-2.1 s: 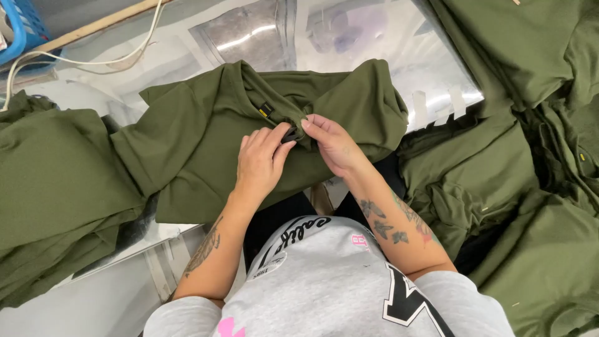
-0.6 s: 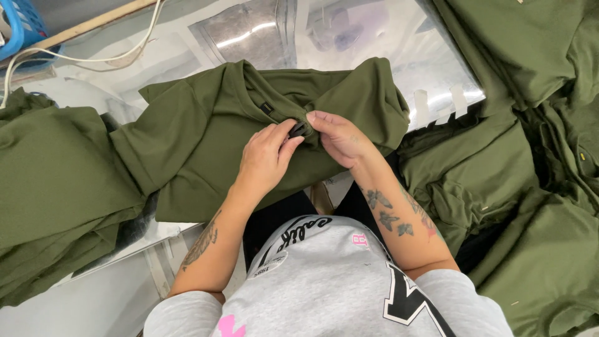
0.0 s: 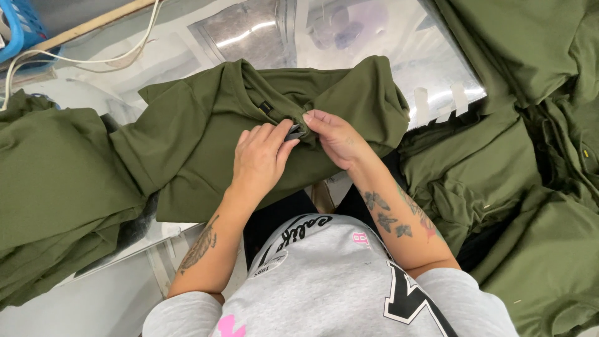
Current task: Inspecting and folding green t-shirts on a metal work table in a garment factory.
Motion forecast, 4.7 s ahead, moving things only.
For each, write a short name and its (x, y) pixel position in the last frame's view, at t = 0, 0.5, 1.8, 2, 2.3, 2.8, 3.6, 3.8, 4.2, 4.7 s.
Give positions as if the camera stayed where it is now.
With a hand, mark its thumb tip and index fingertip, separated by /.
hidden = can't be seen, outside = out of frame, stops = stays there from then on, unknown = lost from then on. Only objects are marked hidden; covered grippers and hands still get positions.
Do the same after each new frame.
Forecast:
small black thread snips: (293, 133) (290, 132) (289, 137) (290, 135) (290, 135) (288, 134) (289, 134) (292, 133) (282, 130) (274, 130)
left hand: (296, 141)/(290, 124) (292, 139)/(291, 127) (291, 146)/(290, 131) (291, 143)/(290, 131) (291, 142)/(289, 132) (291, 141)/(288, 129) (293, 141)/(290, 129) (295, 141)/(291, 127) (300, 133)/(285, 103) (290, 130)/(288, 131)

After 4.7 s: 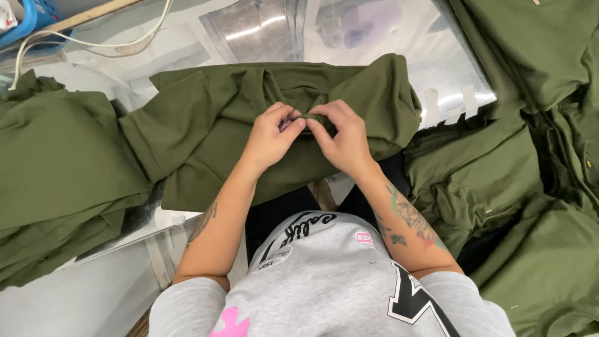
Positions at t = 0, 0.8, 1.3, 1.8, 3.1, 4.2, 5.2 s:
small black thread snips: (285, 123) (287, 125) (298, 127) (304, 134) (307, 134) (307, 132) (291, 134)
left hand: (301, 123)/(299, 124) (305, 127)/(303, 125) (298, 133)/(304, 109) (299, 138)/(305, 121) (302, 137)/(308, 123) (302, 137)/(307, 124) (309, 128)/(305, 124)
right hand: (310, 120)/(311, 112) (312, 126)/(310, 125) (314, 127)/(311, 123) (313, 132)/(311, 128) (311, 136)/(309, 130) (308, 135)/(307, 129) (324, 124)/(333, 106)

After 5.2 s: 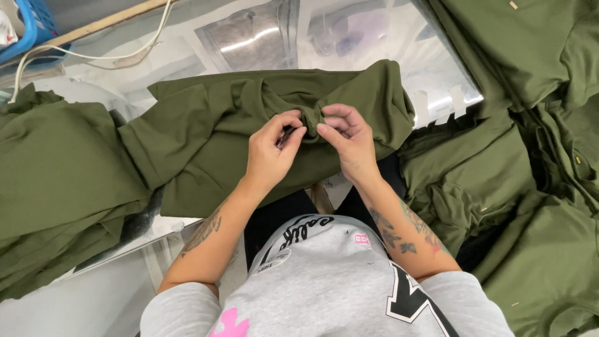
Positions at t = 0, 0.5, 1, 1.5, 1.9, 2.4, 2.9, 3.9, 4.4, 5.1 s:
green t-shirt: (272, 130) (273, 131) (274, 131) (276, 130) (275, 129) (273, 131) (273, 131) (275, 130) (274, 131) (285, 124)
small black thread snips: (285, 136) (297, 147) (284, 137) (291, 131) (288, 136) (293, 139) (281, 131) (300, 131) (286, 127) (281, 135)
right hand: (316, 125)/(324, 108) (307, 130)/(321, 113) (312, 126)/(327, 105) (312, 128)/(327, 108) (311, 130)/(329, 95) (309, 133)/(319, 106) (315, 122)/(325, 106) (315, 121)/(324, 96) (299, 136)/(305, 110) (320, 127)/(309, 126)

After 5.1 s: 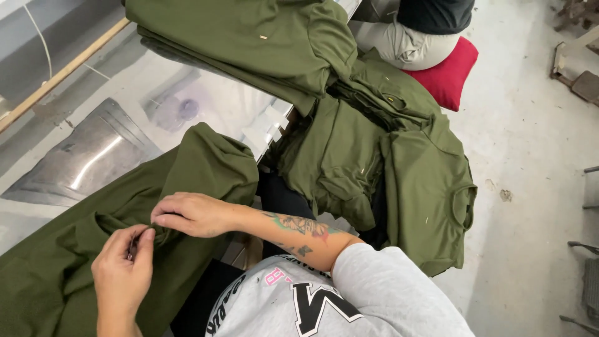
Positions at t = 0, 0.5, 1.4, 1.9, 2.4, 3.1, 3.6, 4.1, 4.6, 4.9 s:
small black thread snips: (132, 249) (135, 248) (140, 243) (140, 243) (141, 243) (143, 243) stops

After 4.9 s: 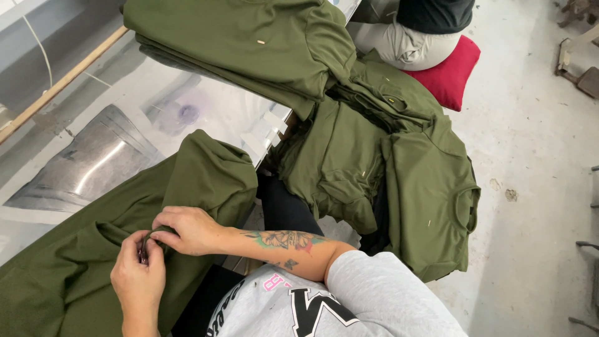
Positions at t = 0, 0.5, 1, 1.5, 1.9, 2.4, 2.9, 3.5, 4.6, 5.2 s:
green t-shirt: (127, 247) (130, 250) (117, 272) (118, 269) (119, 265) stops
small black thread snips: (143, 249) (145, 250) (137, 264) (143, 257) (147, 252) (149, 251) (148, 252) (169, 254) (138, 253) (168, 252)
left hand: (149, 245)/(147, 235) (152, 245)/(148, 234) (139, 268)/(135, 248) (141, 263)/(141, 246) (145, 258)/(147, 241) (145, 257)/(148, 245) (144, 256)/(147, 237) (151, 249)/(155, 253) (143, 250)/(136, 250) (144, 245)/(153, 245)
right hand: (156, 234)/(157, 230) (156, 234)/(155, 231) (155, 248)/(151, 244) stops

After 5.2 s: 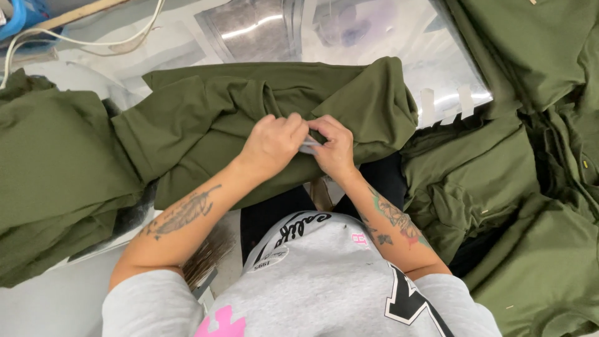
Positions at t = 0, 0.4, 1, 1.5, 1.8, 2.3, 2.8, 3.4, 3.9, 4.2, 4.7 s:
small black thread snips: (308, 144) (301, 147) (282, 122) (297, 131) (300, 131) (298, 130) (300, 131) (303, 149) (293, 142) (285, 142) (292, 140)
left hand: (296, 124)/(301, 130) (293, 130)/(296, 133) (284, 123)/(283, 117) (292, 131)/(297, 121) (296, 132)/(300, 121) (295, 132)/(296, 124) (292, 132)/(302, 123) (298, 131)/(307, 133) (299, 138)/(303, 136) stops
right hand: (299, 132)/(302, 127) (301, 132)/(302, 126) (304, 130)/(303, 126) (305, 130)/(305, 124) (305, 132)/(306, 125) (304, 131)/(304, 126) (305, 132)/(305, 127) (306, 134)/(307, 127) (311, 131)/(309, 124) stops

